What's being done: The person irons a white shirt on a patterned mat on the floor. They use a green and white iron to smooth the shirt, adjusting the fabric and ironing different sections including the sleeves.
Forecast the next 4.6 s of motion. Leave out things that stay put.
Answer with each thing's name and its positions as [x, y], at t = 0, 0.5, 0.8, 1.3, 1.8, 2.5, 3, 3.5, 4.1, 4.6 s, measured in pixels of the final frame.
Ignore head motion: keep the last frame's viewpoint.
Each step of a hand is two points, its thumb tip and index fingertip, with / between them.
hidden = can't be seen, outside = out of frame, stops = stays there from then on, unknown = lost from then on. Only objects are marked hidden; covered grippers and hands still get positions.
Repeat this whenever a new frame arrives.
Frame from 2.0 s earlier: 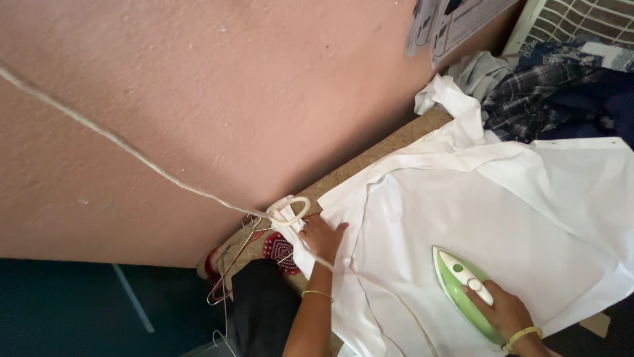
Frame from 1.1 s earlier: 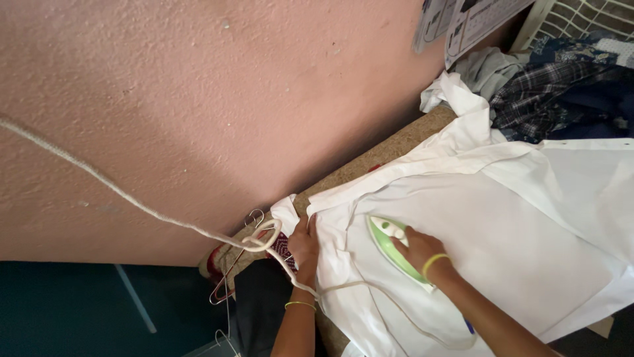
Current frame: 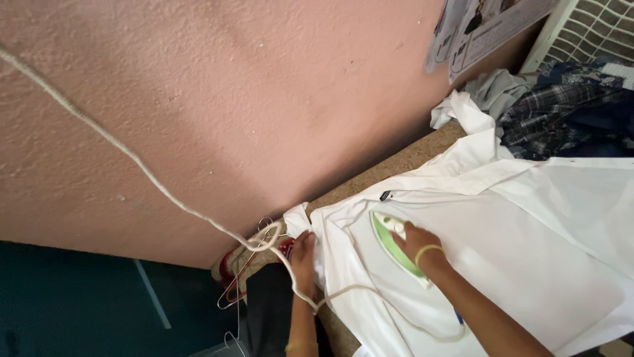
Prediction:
green and white iron: [399, 245] [381, 242] [396, 230] [466, 274] [466, 259] [467, 194] [472, 185] [471, 177] [468, 177] [497, 268]
white shirt: [477, 253] [479, 250] [479, 250] [479, 250] [493, 237] [505, 220] [518, 208] [518, 209] [513, 212] [513, 212]
left hand: [311, 239]/[309, 234] [273, 322]/[274, 315] [282, 336]/[280, 329] [379, 234]/[373, 227] [431, 197]/[420, 162] [446, 147]/[426, 135] [446, 134]/[446, 124] [404, 171]/[393, 158] [385, 177]/[380, 152] [421, 240]/[410, 198]
right hand: [391, 232]/[407, 232] [371, 234]/[386, 230] [387, 219]/[402, 216] [461, 263]/[478, 271] [462, 251]/[478, 259] [462, 185]/[475, 195] [468, 173]/[482, 185] [469, 157]/[483, 167] [463, 157]/[477, 166] [501, 258]/[516, 262]

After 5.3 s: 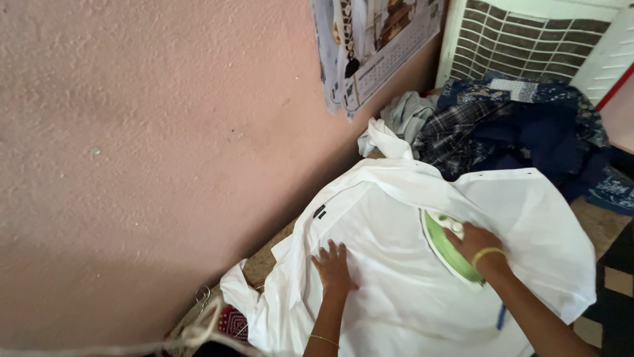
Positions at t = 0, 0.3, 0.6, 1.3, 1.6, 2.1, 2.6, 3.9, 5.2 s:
green and white iron: [454, 245] [409, 216] [393, 214] [397, 209] [373, 227] [346, 237] [373, 209] [383, 235] [393, 289]
white shirt: [416, 258] [416, 258] [416, 258] [412, 261] [409, 265] stops
left hand: [356, 290]/[340, 243] [356, 288]/[342, 243] [348, 265]/[335, 245] [305, 245]/[291, 242] [297, 248]/[282, 243] [332, 266]/[320, 254] [334, 285]/[320, 275] [380, 324]/[371, 307] [350, 355]/[313, 331]
right hand: [445, 231]/[463, 234] [401, 202]/[418, 204] [382, 200]/[400, 202] [386, 194]/[405, 197] [361, 216]/[381, 215] [334, 226]/[352, 223] [360, 200]/[379, 197] [373, 237]/[383, 215] [380, 284]/[401, 277]

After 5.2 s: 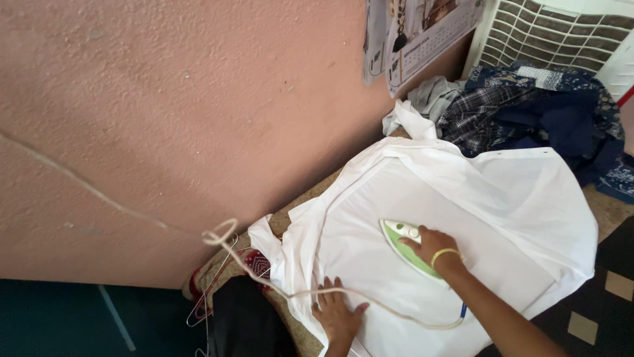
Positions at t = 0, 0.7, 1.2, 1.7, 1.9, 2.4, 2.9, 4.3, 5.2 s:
green and white iron: [413, 247] [430, 239] [433, 299] [428, 249] [429, 290] [435, 309] [431, 254] [397, 239] [378, 213]
left hand: [366, 302]/[333, 279] [323, 274]/[317, 276] [415, 321]/[379, 279] [409, 340]/[373, 280] outside/[396, 327] [415, 250]/[419, 236] [383, 194]/[386, 178] [351, 271]/[328, 255] [325, 249]/[310, 247]
right hand: [401, 240]/[422, 238] [421, 227]/[440, 229] [428, 298]/[446, 292] [421, 244]/[438, 241] [424, 291]/[440, 285] [427, 313]/[441, 305] [423, 252]/[440, 249] [387, 233]/[405, 229] [368, 205]/[385, 202]

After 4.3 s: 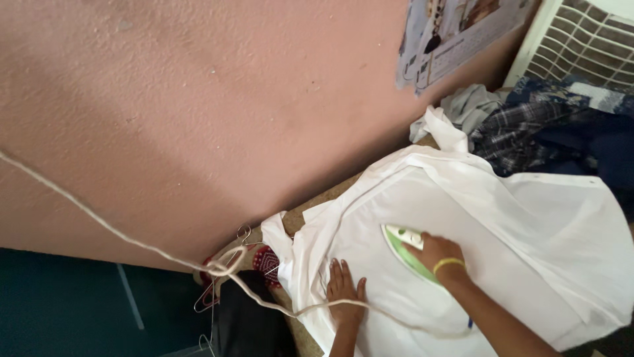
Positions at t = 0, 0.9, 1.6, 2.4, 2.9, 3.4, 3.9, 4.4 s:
green and white iron: [414, 252] [396, 223] [353, 233] [453, 282] [402, 268] [344, 274] [374, 328] [362, 309]
left hand: [363, 278]/[340, 260] [339, 253]/[323, 248] [341, 265]/[324, 255] [357, 293]/[332, 270] [353, 306]/[315, 271] [325, 292]/[304, 275] [318, 291]/[308, 276] [326, 321]/[325, 308]
right hand: [404, 245]/[423, 243] [386, 214]/[405, 212] [341, 240]/[353, 226] [444, 271]/[465, 274] [391, 256]/[409, 258] [333, 263]/[348, 260] [367, 323]/[384, 317] [352, 300]/[369, 294]

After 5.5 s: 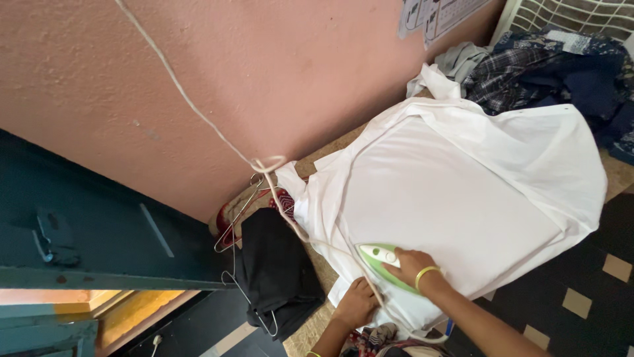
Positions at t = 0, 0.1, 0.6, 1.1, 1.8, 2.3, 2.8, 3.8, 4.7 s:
green and white iron: [393, 268] [384, 269] [408, 286] [417, 219] [443, 158] [460, 157] [500, 218] [421, 134] [364, 162]
left hand: [379, 308]/[382, 300] [383, 308]/[377, 302] [378, 279]/[373, 268] [392, 258]/[372, 232] [392, 242]/[367, 204] [396, 237]/[367, 204] [388, 223]/[367, 203] [350, 182]/[335, 180] [358, 216]/[332, 205]
right hand: [383, 264]/[397, 255] [376, 267]/[389, 257] [403, 286]/[418, 281] [411, 211]/[427, 211] [437, 144]/[453, 148] [454, 143]/[471, 147] [495, 207]/[512, 217] [417, 139]/[423, 122] [359, 166]/[360, 151]

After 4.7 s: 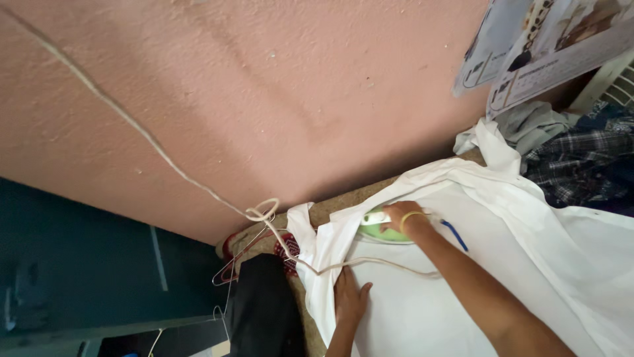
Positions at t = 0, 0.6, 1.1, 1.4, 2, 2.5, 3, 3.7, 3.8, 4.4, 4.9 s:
green and white iron: [387, 226] [466, 255] [397, 258] [366, 266] [392, 344] [398, 253] [451, 220] [527, 292] [532, 303] [445, 324] [452, 353]
left hand: [369, 283]/[344, 264] [371, 295]/[340, 261] [344, 275]/[333, 267] [346, 281]/[338, 270] [338, 279]/[340, 272] [362, 284]/[359, 270] [385, 318]/[368, 280] [375, 336]/[368, 284] [374, 334]/[368, 285] [387, 338]/[368, 286] [385, 323]/[368, 290]
right hand: [381, 230]/[386, 213] [456, 240]/[479, 241] [387, 242]/[403, 246] [354, 251]/[370, 252] [383, 340]/[403, 337] [389, 241]/[406, 244] [445, 207]/[465, 215] [527, 271]/[545, 287] [530, 280]/[548, 298] [438, 310]/[456, 313] [444, 341]/[463, 343]

